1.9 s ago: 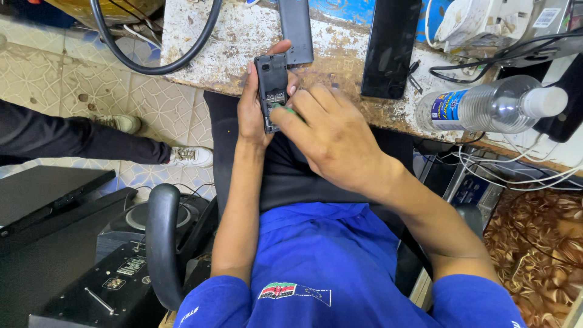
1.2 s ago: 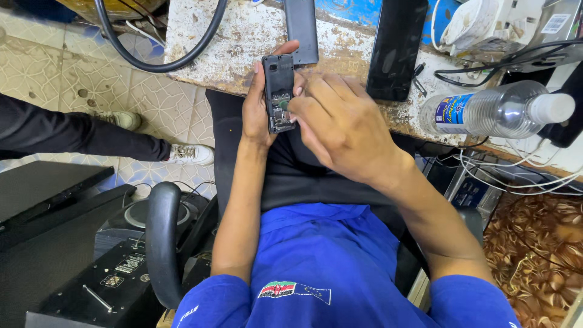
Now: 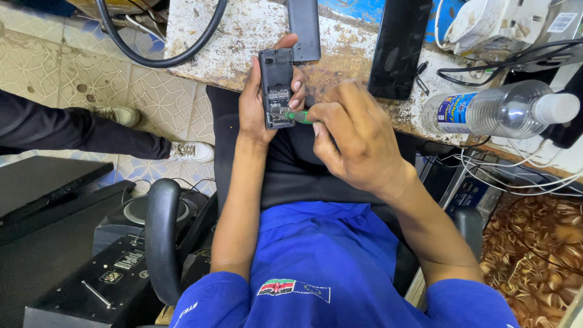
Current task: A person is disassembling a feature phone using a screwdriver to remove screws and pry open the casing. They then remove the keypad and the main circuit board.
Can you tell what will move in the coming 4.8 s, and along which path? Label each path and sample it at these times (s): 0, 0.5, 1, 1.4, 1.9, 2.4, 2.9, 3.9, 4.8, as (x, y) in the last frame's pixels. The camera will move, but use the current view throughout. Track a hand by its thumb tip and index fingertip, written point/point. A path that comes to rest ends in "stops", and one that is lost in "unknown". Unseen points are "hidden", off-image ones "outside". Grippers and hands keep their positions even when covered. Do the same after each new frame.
black feature phone: (277, 87) (276, 87) (276, 87) (277, 85) (282, 95) (292, 120) (288, 109) (299, 105) (296, 100)
green-handled screwdriver: (301, 117) (302, 127) (300, 135) (303, 136) (317, 150) (323, 159) (325, 155) (340, 155) (323, 149)
left hand: (257, 62)/(297, 42) (255, 62)/(294, 41) (254, 61)/(292, 40) (256, 61)/(290, 40) (278, 69)/(296, 50) (300, 85)/(315, 66) (288, 71)/(306, 57) (295, 64)/(323, 56) (284, 61)/(317, 65)
right hand: (320, 126)/(316, 121) (315, 127)/(315, 128) (313, 139)/(313, 139) (318, 140)/(317, 138) (328, 161)/(319, 148) (332, 172)/(320, 176) (323, 169)/(309, 155) (342, 172)/(342, 162) (333, 165)/(348, 160)

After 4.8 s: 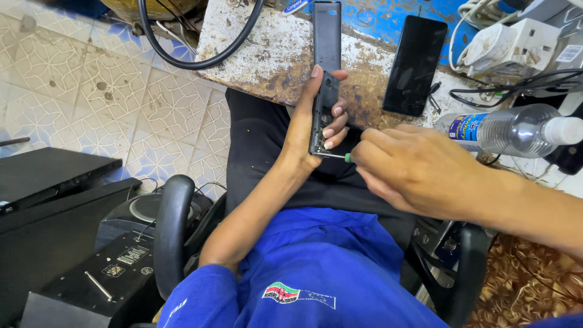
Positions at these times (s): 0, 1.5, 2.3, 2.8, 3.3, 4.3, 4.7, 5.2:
black feature phone: (323, 111) (324, 114) (319, 117) (311, 117) (312, 117) (310, 116) (306, 114) (299, 115)
green-handled screwdriver: (350, 158) (367, 164) (380, 164) (383, 170) (381, 170) (370, 162) (369, 156) (381, 95)
left hand: (316, 75)/(346, 81) (315, 81)/(345, 78) (304, 89)/(336, 78) (291, 96)/(324, 65) (293, 98)/(325, 67) (315, 106)/(317, 67) (307, 100)/(312, 65) (278, 97)/(294, 73)
right hand: (358, 174)/(374, 169) (392, 176)/(381, 160) (394, 187)/(391, 175) (402, 184)/(405, 176) (398, 183)/(400, 176) (383, 175)/(379, 163) (382, 167)/(379, 157) (382, 120)/(377, 109)

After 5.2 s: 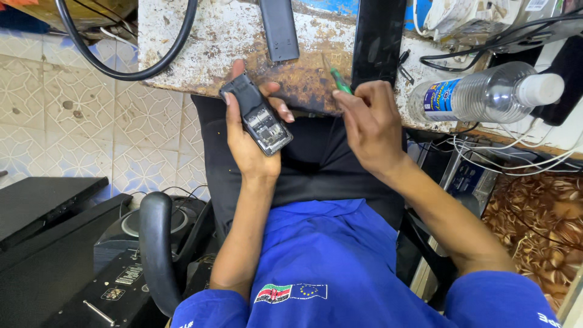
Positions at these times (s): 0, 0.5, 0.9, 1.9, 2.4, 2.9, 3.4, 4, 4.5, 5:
black feature phone: (257, 115) (271, 119) (284, 127) (286, 129) (285, 131) (290, 144) (311, 156) (305, 167) stops
green-handled screwdriver: (339, 80) (322, 53) stops
small metal pry blade: hidden hidden hidden hidden hidden (366, 120) (346, 130) (320, 152) (322, 150) (326, 146)
left hand: (229, 100)/(243, 70) (245, 106)/(276, 89) (259, 112)/(293, 105) (266, 114)/(300, 116) (276, 116)/(290, 109) (292, 136)/(301, 114) (298, 143)/(336, 116) (299, 150)/(317, 158) (311, 153)/(318, 155) (319, 153)/(318, 153)
right hand: (344, 107)/(337, 97) (331, 100)/(331, 83) (354, 123)/(370, 102) (342, 119)/(382, 88) (349, 123)/(374, 96) (363, 124)/(367, 126) (359, 144)/(354, 130) (327, 166)/(324, 157) (333, 161)/(326, 151) (338, 154)/(328, 147)

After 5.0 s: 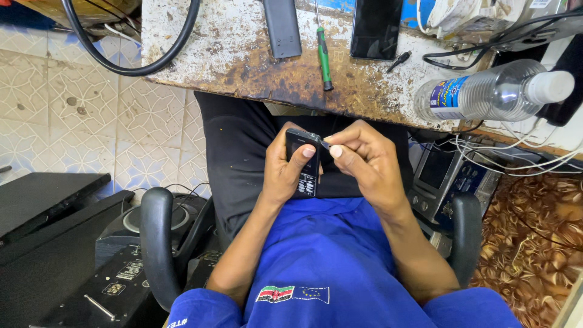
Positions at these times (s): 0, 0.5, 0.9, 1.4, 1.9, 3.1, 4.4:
black feature phone: (305, 163) (304, 159) (302, 153) (296, 151) (291, 146) (282, 144) (292, 149)
small metal pry blade: (325, 144) (322, 138) (316, 132) (310, 146) (307, 149) (309, 169) (311, 173)
left hand: (318, 150)/(317, 151) (313, 144)/(313, 146) (299, 133)/(308, 140) (299, 132)/(300, 134) (297, 130)/(304, 120) (275, 125)/(292, 118) (303, 129)/(311, 130)
right hand: (337, 152)/(327, 144) (329, 144)/(322, 137) (323, 140)/(319, 132) (317, 154)/(312, 147) (314, 157)/(310, 150) (316, 178)/(312, 173) (317, 182)/(311, 178)

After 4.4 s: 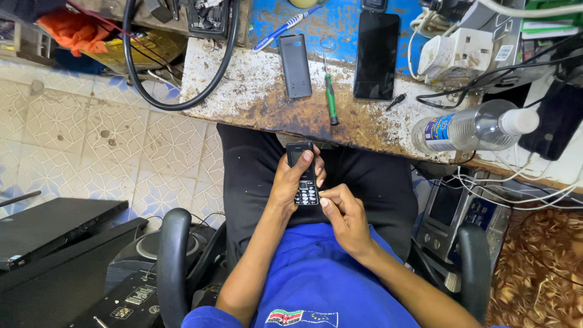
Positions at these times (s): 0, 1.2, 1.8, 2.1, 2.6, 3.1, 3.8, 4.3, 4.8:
black feature phone: (303, 174) (301, 158) (295, 159) (303, 162) (324, 191) (307, 179) (305, 176) (310, 175) (309, 179)
small metal pry blade: (320, 197) (327, 174) hidden hidden hidden (313, 167) (314, 175) (321, 172) (328, 168)
left hand: (313, 157)/(320, 158) (268, 135)/(314, 137) (271, 153)/(294, 145) (285, 167)/(292, 145) (315, 185)/(326, 175) (294, 159)/(312, 172) (297, 161)/(314, 176) (308, 160)/(322, 173) (300, 161)/(328, 173)
right hand: (325, 205)/(319, 201) (333, 183)/(330, 176) (341, 166)/(337, 164) (341, 156)/(335, 154) (333, 151)/(327, 148) (324, 179)/(321, 173) (321, 185)/(315, 179) (329, 177)/(321, 170) (336, 176)/(329, 171)

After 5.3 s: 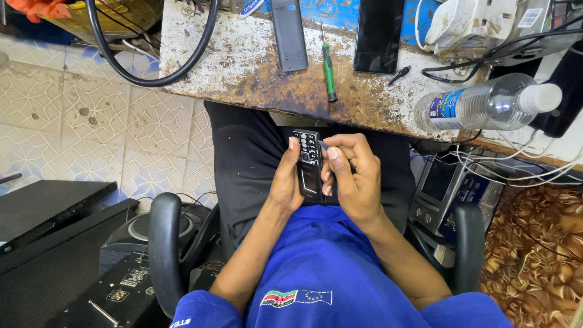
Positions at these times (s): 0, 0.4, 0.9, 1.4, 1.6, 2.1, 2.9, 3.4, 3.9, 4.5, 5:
black feature phone: (309, 164) (310, 166) (305, 167) (305, 166) (306, 170) (307, 169) (316, 173) (310, 175) (312, 178) (312, 177) (309, 170)
small metal pry blade: (323, 145) (323, 144) (319, 149) (317, 147) (322, 153) (324, 153) (333, 162) (328, 164) (329, 170) (331, 165) (328, 157)
left hand: (295, 146)/(330, 158) (295, 147)/(321, 155) (303, 150)/(328, 172) (306, 149)/(324, 170) (306, 154)/(319, 178) (332, 181)/(322, 164) (338, 185)/(332, 162) (336, 187)/(329, 163) (337, 192)/(331, 169) (336, 189)/(324, 166) (330, 183)/(321, 165)
right hand: (335, 155)/(327, 150) (335, 155)/(326, 148) (328, 155)/(318, 151) (324, 151)/(317, 146) (330, 156)/(322, 150) (331, 155)/(323, 150) (340, 169)/(334, 159) (345, 171)/(329, 159) (338, 178)/(332, 175) (344, 175)/(335, 168) (338, 165)/(332, 160)

